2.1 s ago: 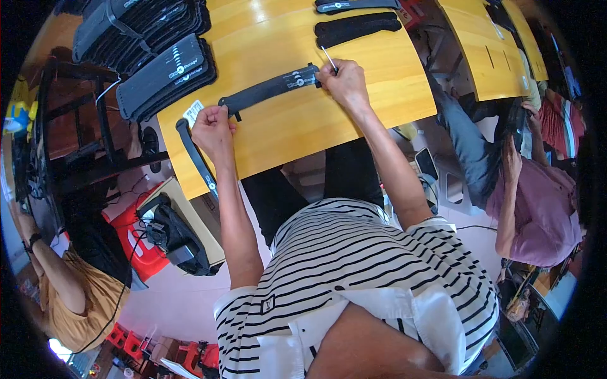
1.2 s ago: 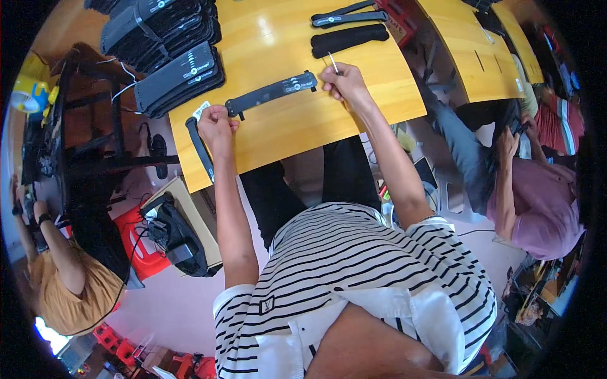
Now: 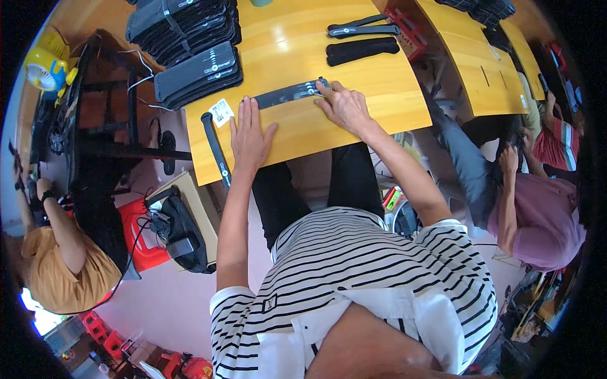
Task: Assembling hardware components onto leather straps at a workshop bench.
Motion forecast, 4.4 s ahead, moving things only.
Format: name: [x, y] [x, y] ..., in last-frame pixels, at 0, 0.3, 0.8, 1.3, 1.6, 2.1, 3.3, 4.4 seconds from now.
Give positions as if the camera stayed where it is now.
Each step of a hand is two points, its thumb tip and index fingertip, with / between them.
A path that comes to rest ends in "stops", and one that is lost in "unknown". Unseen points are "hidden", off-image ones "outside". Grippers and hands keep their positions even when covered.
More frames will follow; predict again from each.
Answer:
stack of narrow dark gray straps: [215, 151] [215, 151] [216, 148] [231, 160] [243, 142] [212, 157] [219, 190] [214, 182]
awl with orange and black handle: [342, 108] [347, 114] [356, 125] [296, 172] [301, 193] [289, 172] [288, 162] [296, 162]
right hand: [320, 100]/[322, 84] [314, 102]/[316, 85] [347, 120]/[350, 115] [286, 176]/[284, 164] [274, 168]/[275, 159] [284, 171]/[270, 153] [286, 161]/[272, 141] [294, 158]/[282, 140]

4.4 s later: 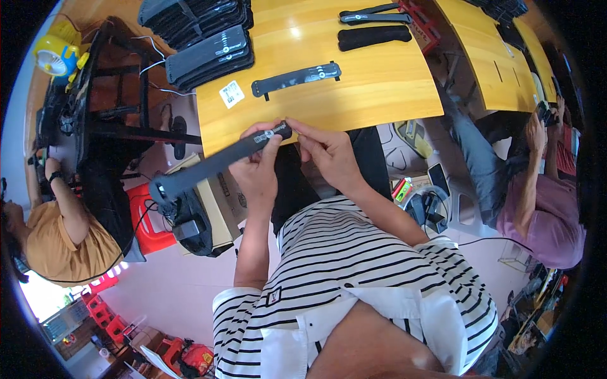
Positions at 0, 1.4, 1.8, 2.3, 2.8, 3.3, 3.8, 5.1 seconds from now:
dark gray strap with white logo: hidden hidden hidden hidden hidden [336, 145] [343, 136] [461, 74]
stack of narrow dark gray straps: [221, 161] [278, 134] [282, 127] [306, 130] [327, 139] [335, 140] [339, 147] [227, 137]
awl with orange and black handle: [303, 142] [320, 157] [324, 158] [345, 160] [346, 168] [356, 141] [347, 162] [498, 71]
left hand: [275, 137]/[270, 126] [291, 140]/[300, 151] [304, 155]/[308, 161] [310, 163]/[315, 171] [322, 176]/[322, 186] [325, 178]/[325, 190] [333, 167]/[340, 175] [240, 167]/[245, 164]
right hand: [302, 138]/[290, 120] [319, 156]/[301, 142] [322, 158]/[305, 146] [325, 168]/[318, 149] [328, 182]/[333, 171] [346, 153]/[351, 145] [336, 166]/[338, 163] [489, 60]/[487, 71]

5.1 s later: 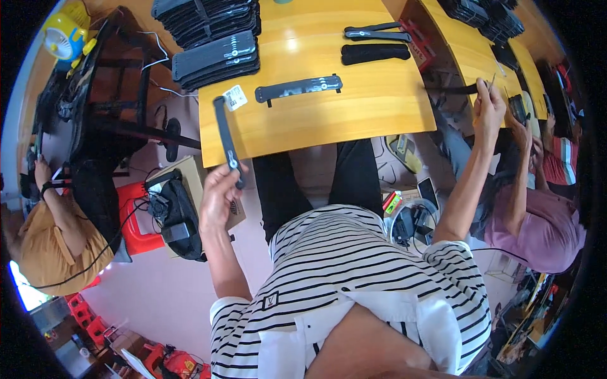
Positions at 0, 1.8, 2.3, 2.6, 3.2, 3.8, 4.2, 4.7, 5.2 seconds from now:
dark gray strap with white logo: [455, 91] [325, 148] [303, 115] [300, 95] stops
stack of narrow dark gray straps: [227, 140] [227, 119] stops
awl with orange and black handle: [490, 89] [377, 135] [367, 106] [358, 89] stops
left hand: [238, 170]/[243, 168] [327, 158]/[326, 146] [267, 123]/[267, 122] [261, 101]/[261, 104] stops
right hand: [482, 79]/[480, 89] [361, 138]/[362, 144] [350, 111]/[351, 114] [343, 90]/[347, 94] stops

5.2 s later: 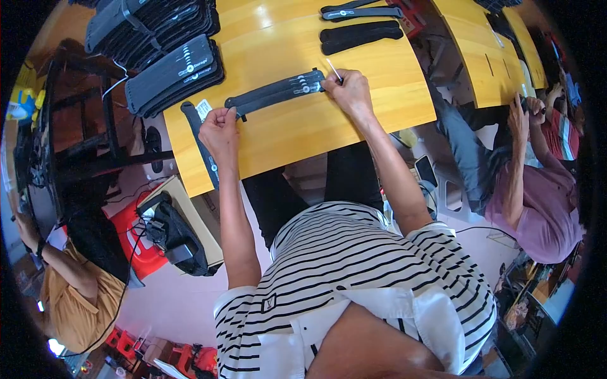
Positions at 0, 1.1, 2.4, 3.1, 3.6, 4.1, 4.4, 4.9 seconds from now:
stack of narrow dark gray straps: [200, 141] [200, 141] [200, 141] [203, 141] [228, 173] [236, 166] [228, 168] [219, 169]
awl with orange and black handle: [339, 79] [335, 78] hidden hidden hidden [323, 186] [310, 184] [309, 180]
left hand: [232, 108]/[230, 113] [230, 107]/[226, 111] [302, 114]/[279, 85] [220, 138]/[195, 131] [247, 174]/[242, 169] [261, 166]/[267, 157] [251, 164]/[255, 153] [262, 165]/[255, 156]
right hand: [323, 83]/[330, 88] [323, 81]/[329, 84] [323, 88]/[319, 75] [349, 85]/[347, 69] [320, 172]/[320, 160] [309, 169]/[297, 166] [311, 182]/[290, 161] [310, 182]/[291, 162]

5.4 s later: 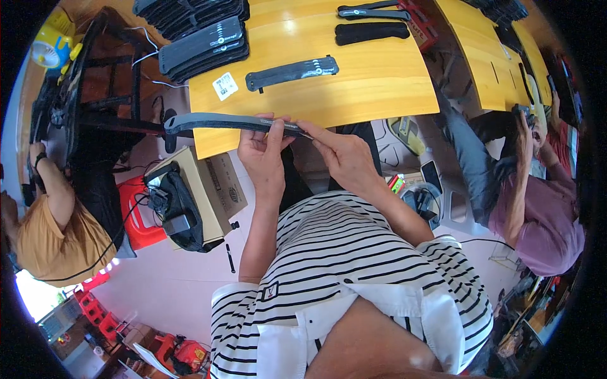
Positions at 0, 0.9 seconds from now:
stack of narrow dark gray straps: [235, 121] [232, 138]

